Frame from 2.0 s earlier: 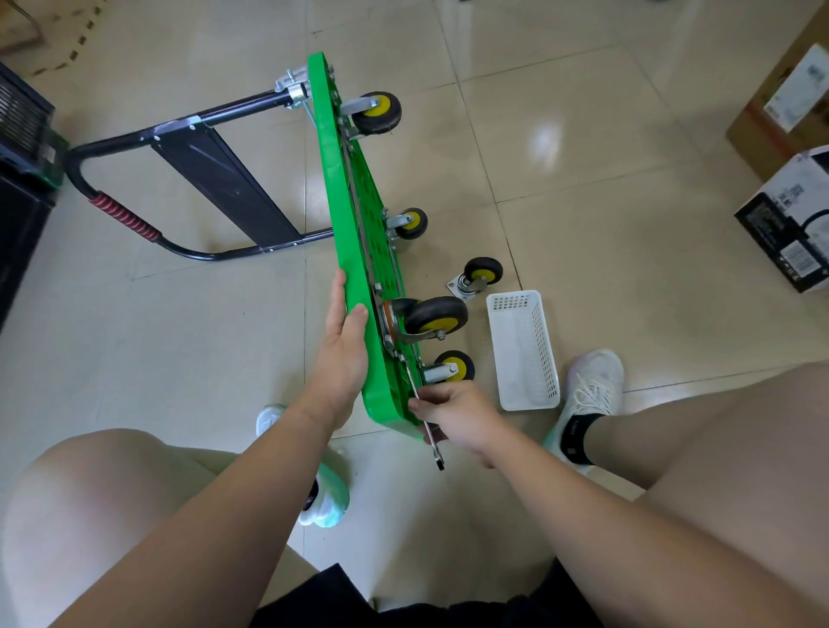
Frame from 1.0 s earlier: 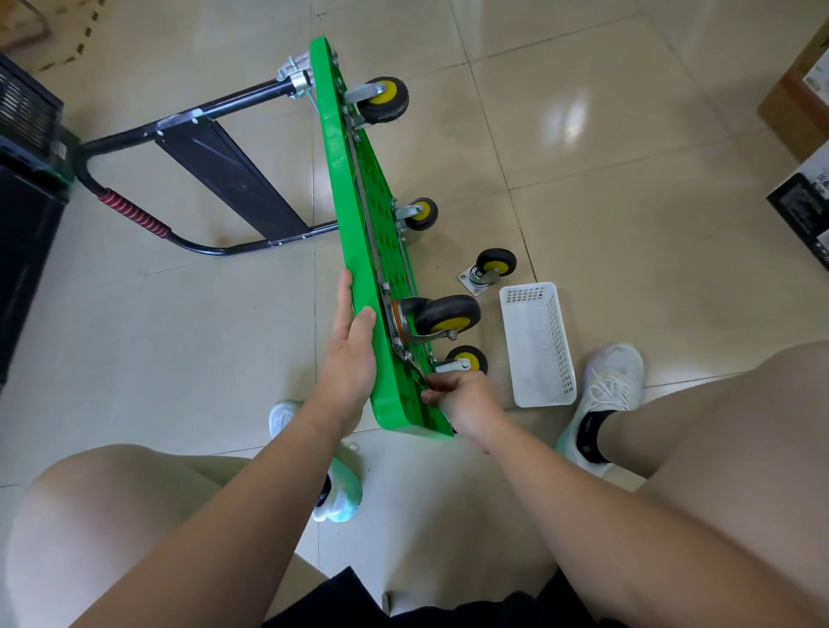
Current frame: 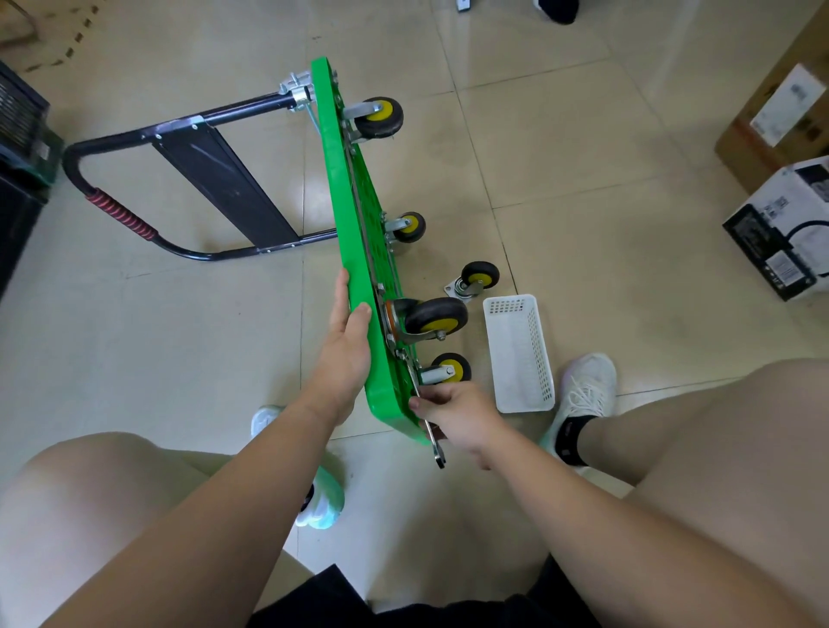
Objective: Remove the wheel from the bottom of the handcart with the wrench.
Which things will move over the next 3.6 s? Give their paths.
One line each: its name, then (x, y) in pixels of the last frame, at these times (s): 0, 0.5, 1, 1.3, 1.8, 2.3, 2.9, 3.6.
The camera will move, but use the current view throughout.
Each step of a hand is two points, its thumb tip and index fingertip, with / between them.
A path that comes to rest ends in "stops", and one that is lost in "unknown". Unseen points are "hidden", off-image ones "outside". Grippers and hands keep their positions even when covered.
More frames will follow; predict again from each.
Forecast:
open-end metal wrench: (424, 413) (425, 410) (421, 392) (426, 388) (432, 413) (422, 413) (418, 404) (437, 409)

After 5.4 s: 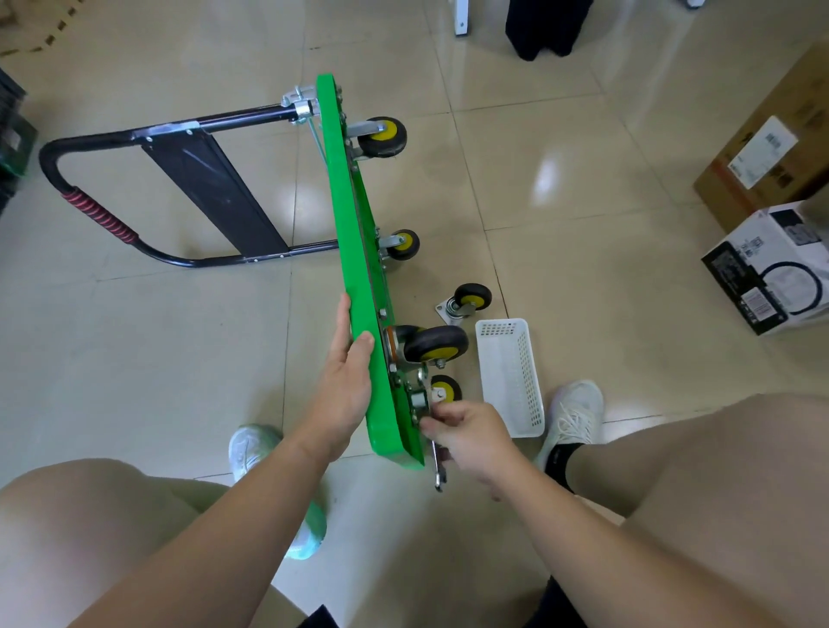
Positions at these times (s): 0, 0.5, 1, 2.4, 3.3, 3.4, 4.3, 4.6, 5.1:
green handcart: (359, 262) hidden hidden (350, 228) (349, 234) (349, 234) (347, 232) (344, 230) (355, 245)
open-end metal wrench: (433, 429) (519, 351) hidden hidden (489, 331) stops
small silver nut: (382, 313) (382, 313) (382, 313) (382, 313) (383, 309) (384, 309) (384, 311) (399, 287) (428, 367)
right hand: (421, 420)/(415, 415) (511, 340)/(508, 340) unknown

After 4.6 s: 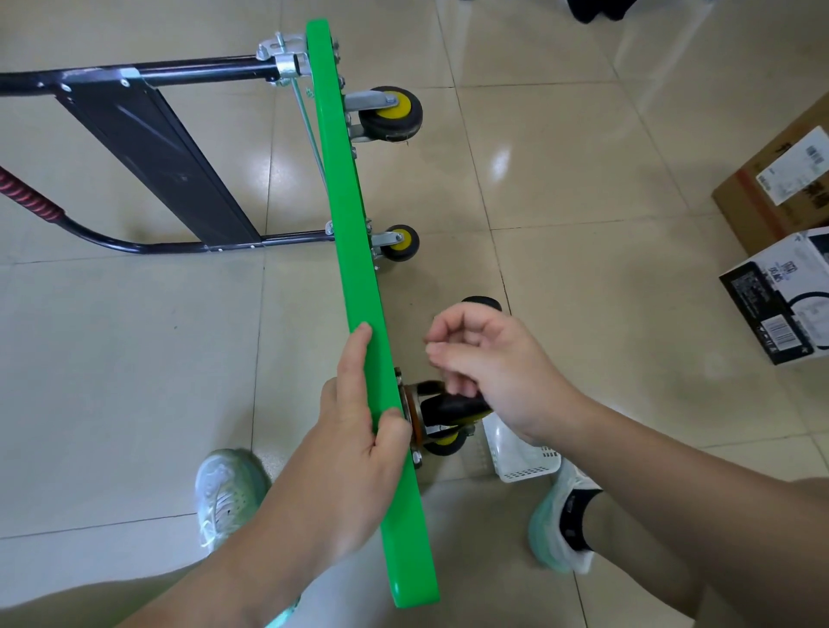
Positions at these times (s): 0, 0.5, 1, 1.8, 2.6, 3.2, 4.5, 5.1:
green handcart: (355, 265) (371, 289) (378, 301) (370, 289) stops
small silver nut: (429, 346) (454, 444) (515, 443) hidden hidden hidden hidden hidden
left hand: (398, 397)/(370, 312) (401, 414)/(369, 319) (395, 414)/(368, 334) (398, 415)/(368, 319) stops
right hand: (423, 354)/(430, 349) (482, 477)/(457, 458) (514, 433)/(516, 442) (417, 428)/(432, 471) (410, 457)/(408, 464) (408, 444)/(413, 469) (407, 437)/(406, 466) (412, 451)/(411, 456)

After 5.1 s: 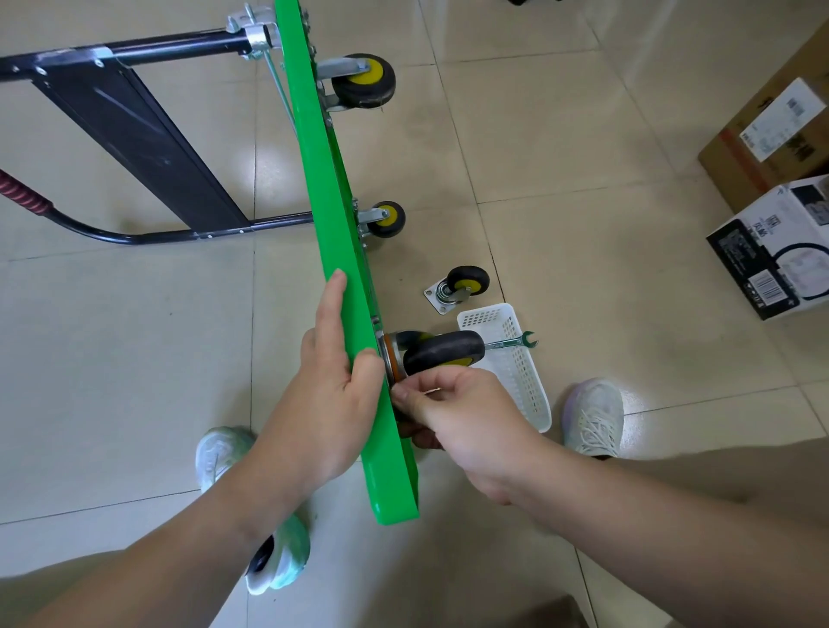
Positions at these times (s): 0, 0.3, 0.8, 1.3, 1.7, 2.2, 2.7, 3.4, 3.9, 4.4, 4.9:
green handcart: (337, 233) (338, 232) (366, 244) (362, 247) (343, 232) (339, 230) (341, 232) stops
small silver nut: (395, 391) (440, 409) (513, 423) (507, 425) hidden hidden hidden hidden hidden hidden hidden
left hand: (371, 348)/(340, 261) (369, 346)/(339, 262) (376, 348)/(355, 261) (372, 343)/(352, 266) (373, 347)/(348, 258) (372, 347)/(348, 258) (372, 347)/(351, 259) stops
right hand: (390, 390)/(390, 396) (433, 427)/(437, 404) (506, 421)/(519, 420) (502, 445)/(506, 434) (430, 411)/(428, 430) (395, 408)/(393, 401) (391, 405)/(389, 409) (391, 405)/(387, 405) (390, 402)/(386, 402) (393, 408)/(388, 400) (393, 407)/(385, 407)

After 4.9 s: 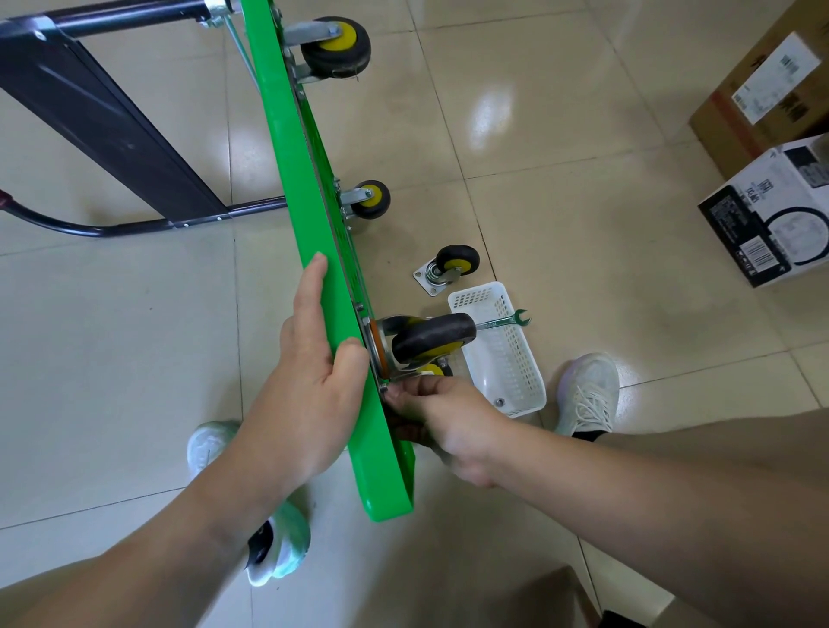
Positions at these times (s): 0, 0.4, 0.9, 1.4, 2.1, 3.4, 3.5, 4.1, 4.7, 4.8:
green handcart: (317, 216) (314, 216) (316, 216) (315, 215) (344, 236) (302, 162) (302, 165) (299, 158) (300, 166) (299, 166)
small silver nut: (386, 388) (390, 390) (389, 390) (401, 390) (505, 397) (489, 400) stops
left hand: (357, 338)/(330, 245) (354, 337)/(328, 245) (357, 337)/(328, 243) (352, 337)/(323, 244) (352, 280)/(324, 195) (347, 278)/(313, 192) stops
right hand: (384, 396)/(375, 397) (387, 406)/(379, 393) (386, 403)/(379, 390) (395, 402)/(390, 394) (504, 396)/(508, 397) (359, 305)/(390, 329) (359, 313)/(372, 323) (355, 309)/(375, 326) (358, 308)/(380, 326) (357, 310)/(382, 327)

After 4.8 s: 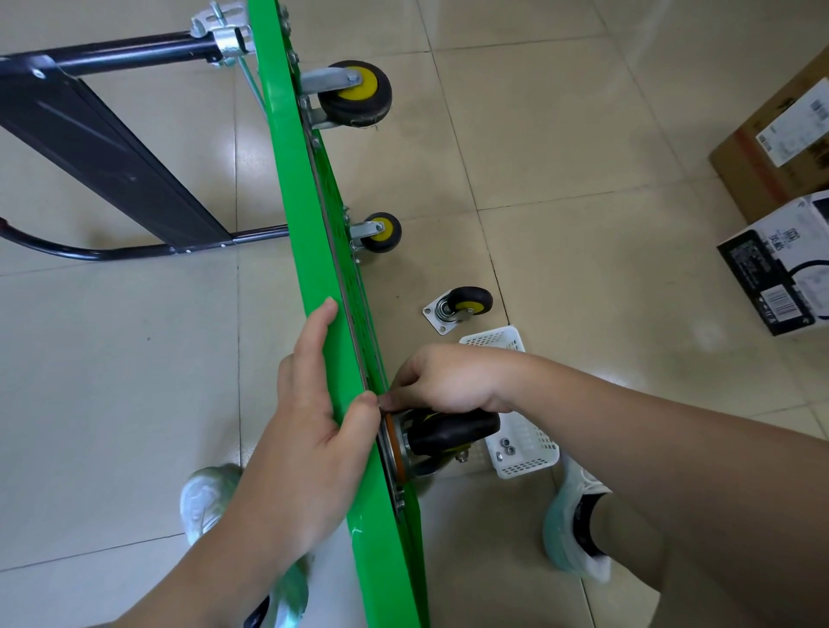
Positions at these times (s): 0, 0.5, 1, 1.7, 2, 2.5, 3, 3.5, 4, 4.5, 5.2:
green handcart: (320, 268) (320, 269) (321, 269) (321, 270) (320, 270) (320, 269) (322, 277) (319, 304) (317, 298) (321, 306) (358, 344)
small silver nut: (382, 405) (381, 404) (383, 407) (383, 406) (383, 406) (380, 401) (396, 384) (416, 380) (418, 372) (440, 362) (502, 451)
left hand: (369, 397)/(339, 292) (368, 396)/(338, 294) (369, 396)/(336, 294) (367, 397)/(336, 295) (369, 397)/(336, 295) (365, 398)/(332, 298) (383, 412)/(331, 292) (361, 410)/(316, 287) (349, 385)/(306, 281) (365, 386)/(320, 280) (365, 409)/(323, 298)
right hand: (372, 397)/(399, 414) (372, 393)/(398, 414) (370, 400)/(396, 420) (375, 407)/(388, 414) (376, 409)/(385, 413) (371, 401)/(377, 402) (397, 395)/(389, 376) (411, 394)/(414, 373) (410, 385)/(414, 365) (431, 376)/(434, 355) (497, 426)/(505, 443)

